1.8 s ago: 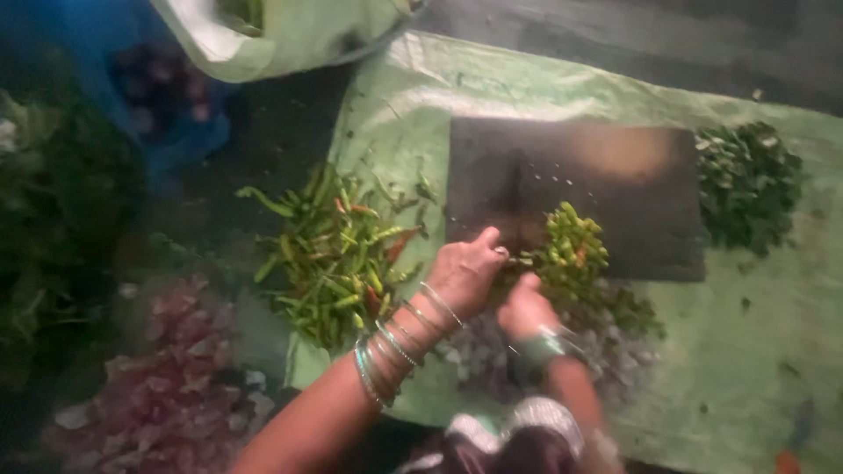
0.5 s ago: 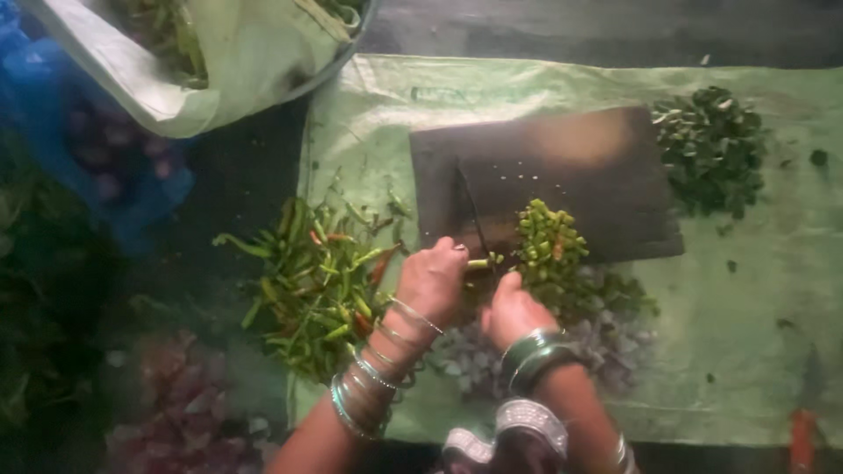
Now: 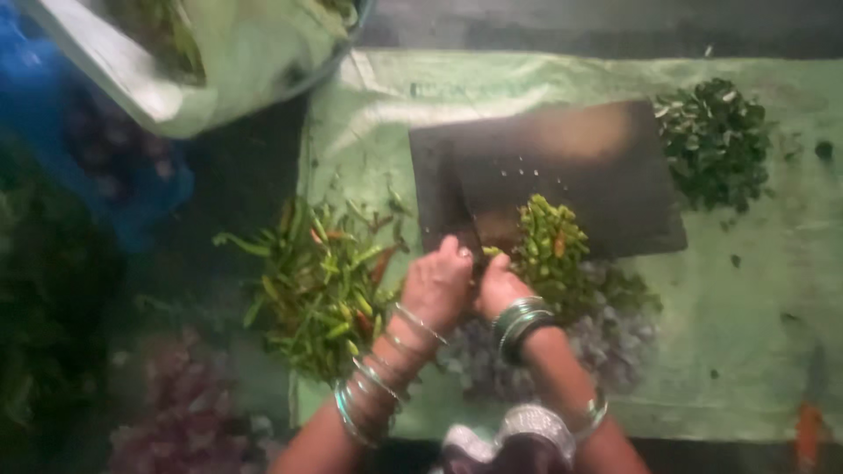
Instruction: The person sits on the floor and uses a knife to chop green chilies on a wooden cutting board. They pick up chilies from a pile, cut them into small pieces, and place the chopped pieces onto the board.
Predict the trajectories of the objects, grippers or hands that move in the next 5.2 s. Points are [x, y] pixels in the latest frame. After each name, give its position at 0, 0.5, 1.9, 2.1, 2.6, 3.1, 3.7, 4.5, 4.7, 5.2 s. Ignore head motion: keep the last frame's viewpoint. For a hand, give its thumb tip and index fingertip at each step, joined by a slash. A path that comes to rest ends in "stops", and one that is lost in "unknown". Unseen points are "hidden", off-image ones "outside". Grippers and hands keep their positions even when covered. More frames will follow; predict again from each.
dark-bladed chopping knife: [469, 217] [470, 226] [460, 236] [458, 243] [520, 234] [469, 229] [469, 220] [459, 218] [460, 215] [462, 227]
left hand: [463, 268]/[461, 266] [466, 272]/[463, 260] [383, 244]/[383, 242] [373, 227]/[371, 231] [458, 253]/[449, 253] [458, 260]/[459, 250] [454, 270]/[458, 259] [313, 235]/[299, 214] [330, 232]/[330, 208] [339, 197]/[343, 186]
right hand: [480, 292]/[504, 262] [491, 315]/[521, 275] [476, 319]/[493, 291] [479, 325]/[495, 293] [533, 319]/[563, 295] [494, 304]/[513, 279] [488, 306]/[524, 264] [472, 303]/[495, 269] [475, 302]/[494, 275] [482, 318]/[498, 286]

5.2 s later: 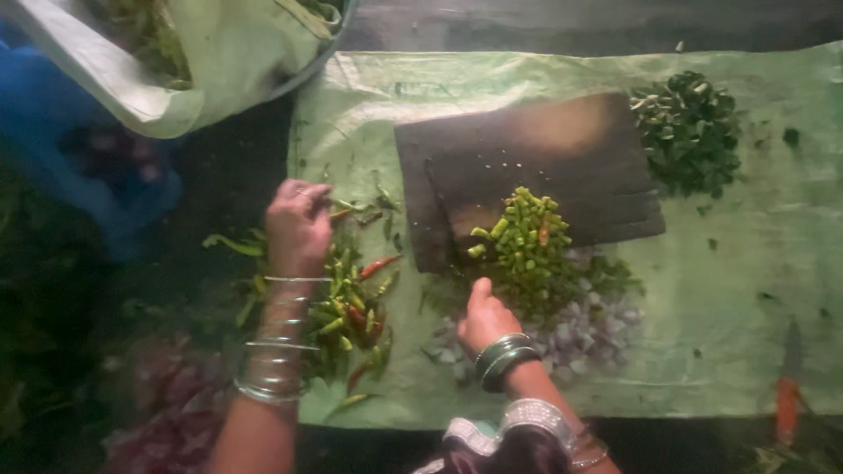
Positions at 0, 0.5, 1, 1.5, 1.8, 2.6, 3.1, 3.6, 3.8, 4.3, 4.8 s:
dark-bladed chopping knife: [449, 232] [455, 236] [452, 244] [489, 228] [461, 222] [464, 230] [449, 225] [451, 212] [450, 210] [439, 247] [487, 232]
brownish green chili: hidden hidden [329, 195] [470, 262] [462, 259] [463, 258] [468, 250] [475, 252] [475, 252] [475, 252] hidden
light green chili: hidden hidden hidden hidden hidden hidden hidden hidden hidden [313, 223] [438, 245]
left hand: [327, 205]/[330, 194] [351, 219]/[348, 211] [331, 190]/[324, 177] [443, 267]/[451, 264] [452, 273]/[455, 266] [450, 267]/[454, 255] [456, 273]/[451, 267] [336, 221]/[336, 222] [317, 222]/[301, 232] [310, 217]/[302, 210] [420, 245]/[427, 224]
right hand: [470, 321]/[486, 288] [473, 326]/[489, 299] [467, 339]/[484, 304] [513, 324]/[537, 303] [470, 296]/[493, 262] [487, 310]/[513, 288] [460, 275]/[469, 279] [458, 289]/[483, 258] [457, 288]/[483, 257] [442, 318]/[463, 293] [492, 304]/[514, 286]

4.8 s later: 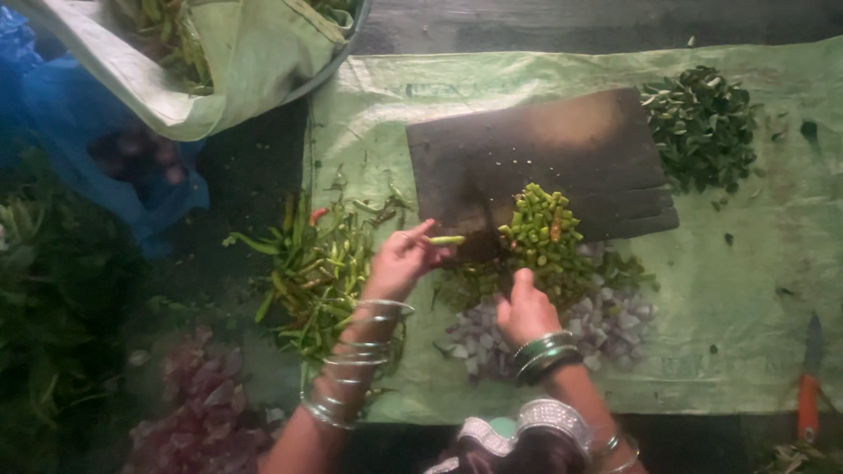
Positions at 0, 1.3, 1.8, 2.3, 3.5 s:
dark-bladed chopping knife: [493, 226] [462, 205] [447, 216] [448, 222] [455, 219]
light green chili: [444, 240] [464, 242] [464, 240] hidden hidden
left hand: [426, 240]/[433, 219] [444, 266]/[448, 251] [450, 257]/[447, 250] [382, 243]/[377, 220] [338, 228]/[331, 222]
right hand: [499, 298]/[520, 280] [485, 286]/[513, 260] [467, 285]/[487, 248] [469, 295]/[487, 261] [478, 306]/[491, 281]

